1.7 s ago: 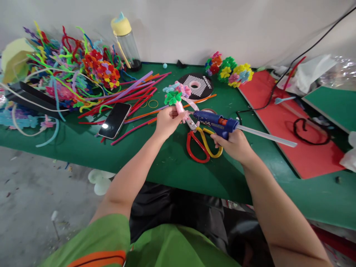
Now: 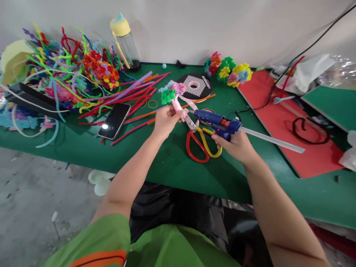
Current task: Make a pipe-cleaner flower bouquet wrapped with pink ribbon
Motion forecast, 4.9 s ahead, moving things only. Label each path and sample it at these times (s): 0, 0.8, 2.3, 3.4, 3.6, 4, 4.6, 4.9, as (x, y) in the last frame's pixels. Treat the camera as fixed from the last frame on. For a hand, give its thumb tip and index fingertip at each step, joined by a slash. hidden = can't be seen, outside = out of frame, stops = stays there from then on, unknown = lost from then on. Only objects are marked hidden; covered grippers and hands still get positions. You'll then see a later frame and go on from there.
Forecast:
pastel pipe-cleaner flower bouquet: (172, 95) (173, 95) (176, 95) (178, 96) (179, 96) (179, 96) (182, 99) (187, 103)
blue hot glue gun: (219, 123) (232, 114) (246, 109) (242, 113) (245, 108) (247, 107) (232, 115) (235, 118)
left hand: (187, 110)/(183, 110) (186, 110)/(184, 110) (188, 112)/(185, 113) (190, 114)/(188, 114) (189, 114)/(188, 113) (190, 114)/(188, 113) (196, 117)/(192, 116) (202, 122)/(197, 120)
right hand: (210, 135)/(214, 135) (224, 124)/(233, 119) (245, 119)/(247, 119) (242, 123)/(247, 122) (245, 119)/(250, 114) (250, 122)/(257, 109) (233, 123)/(230, 118) (205, 131)/(204, 123)

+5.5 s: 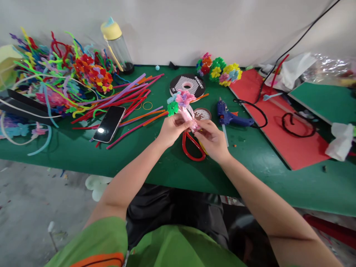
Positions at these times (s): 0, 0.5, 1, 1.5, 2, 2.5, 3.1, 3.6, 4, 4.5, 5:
pastel pipe-cleaner flower bouquet: (181, 105) (182, 105) (176, 101) (168, 95) (158, 92) (158, 93) (159, 93) stops
red and yellow scissors: (194, 141) (194, 141) (193, 139) (199, 135) (204, 129) (203, 130) (201, 132) (199, 134) (199, 134) stops
left hand: (195, 121)/(192, 120) (197, 122)/(191, 121) (194, 118)/(189, 117) (186, 112)/(182, 111) (176, 105)/(172, 106) (176, 104)/(171, 107) (176, 105)/(172, 108) stops
right hand: (195, 133)/(193, 121) (197, 132)/(191, 123) (192, 137)/(193, 125) (197, 137)/(198, 129) (206, 138)/(205, 130) (206, 139)/(205, 133) (205, 142)/(203, 133) (201, 144)/(204, 136) (200, 145)/(204, 138) (200, 144)/(202, 139) (200, 143)/(200, 138)

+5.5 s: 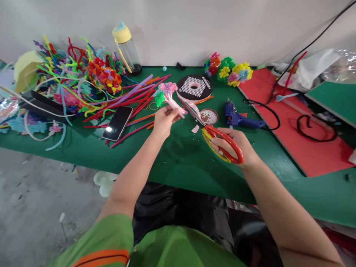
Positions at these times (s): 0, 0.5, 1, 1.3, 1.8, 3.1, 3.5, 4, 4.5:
pastel pipe-cleaner flower bouquet: (166, 96) (161, 94) (163, 95) (164, 94) (158, 93) (211, 133) (216, 129) (213, 131) (213, 134)
red and yellow scissors: (208, 131) (204, 133) (202, 135) (204, 137) (203, 132) (202, 148) stops
left hand: (180, 107)/(178, 108) (179, 104)/(175, 108) (182, 105)/(176, 109) (180, 105)/(176, 108) (179, 102)/(175, 99) (197, 130)/(198, 131) (206, 139)/(202, 125) (202, 136)/(205, 122) (208, 141)/(207, 129)
right hand: (209, 139)/(212, 140) (206, 143)/(208, 133) (207, 143)/(203, 133) (204, 145)/(201, 135) (206, 140)/(204, 128) (222, 139)/(214, 127) (225, 132)/(220, 130) (216, 137)/(216, 131) (210, 143)/(214, 134)

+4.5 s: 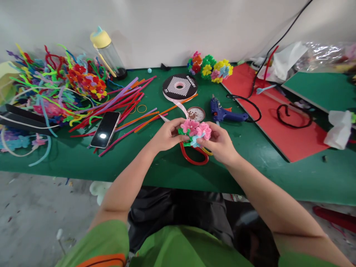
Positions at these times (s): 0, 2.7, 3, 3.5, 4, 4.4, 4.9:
pastel pipe-cleaner flower bouquet: (195, 132) hidden (236, 73) stops
red and yellow scissors: (191, 150) (191, 150) (191, 150) (186, 141) (187, 140) (177, 149) (176, 149)
smartphone: (105, 130) (105, 130) (103, 128) (102, 126) (98, 125) (92, 130) (92, 130)
left hand: (193, 139)/(192, 127) (134, 114)/(127, 101) (118, 127)/(104, 112) (115, 128)/(96, 110) (115, 128)/(93, 108) (128, 122)/(123, 111) (141, 125)/(144, 121)

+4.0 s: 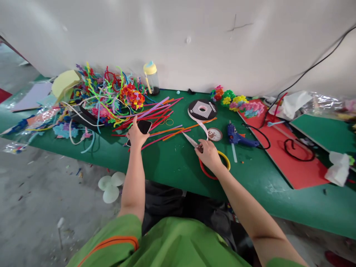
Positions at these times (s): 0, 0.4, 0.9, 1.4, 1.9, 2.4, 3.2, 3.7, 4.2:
red and yellow scissors: (207, 154) (198, 160) (197, 160) (200, 162) stops
orange pipe cleaners: (181, 130) (181, 130) (183, 132) (183, 128) (184, 126) (188, 131) (201, 128) (252, 117) (279, 136)
left hand: (148, 134)/(137, 117) (161, 131)/(159, 123) (169, 135)/(172, 132) (165, 130)/(169, 129) (158, 129)/(162, 127) (160, 132)/(166, 131) (179, 128)/(186, 127) (190, 126)/(197, 126) (194, 99)/(197, 101)
right hand: (197, 148)/(196, 141) (189, 157)/(187, 151) (188, 158)/(185, 155) (192, 149)/(192, 143) (198, 144)/(199, 138) (200, 143)/(205, 129) (222, 129)/(211, 134) (297, 112)/(287, 118) outside/(334, 125)

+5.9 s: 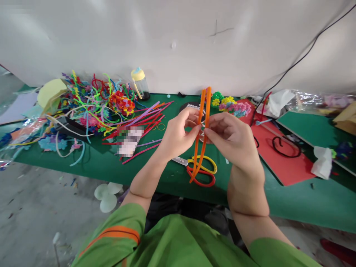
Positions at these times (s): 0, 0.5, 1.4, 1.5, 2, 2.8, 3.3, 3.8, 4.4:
orange pipe cleaners: (202, 132) (221, 120) (201, 110) (202, 110) (210, 118) (251, 107) (248, 107) (247, 123) (246, 116)
left hand: (198, 126)/(203, 115) (212, 150)/(213, 147) (192, 111)/(195, 116) (191, 110)/(194, 117) (205, 116)/(203, 120) (214, 135)/(214, 132) (217, 134)/(213, 132) (205, 136)/(206, 140) (204, 137)/(208, 142)
right hand: (204, 130)/(206, 125) (223, 117)/(242, 94) (204, 136)/(204, 138) (199, 139)/(199, 140) (191, 141)/(192, 142) (229, 115)/(232, 116) (227, 117)/(226, 114) (278, 111)/(275, 123) (264, 106)/(264, 102)

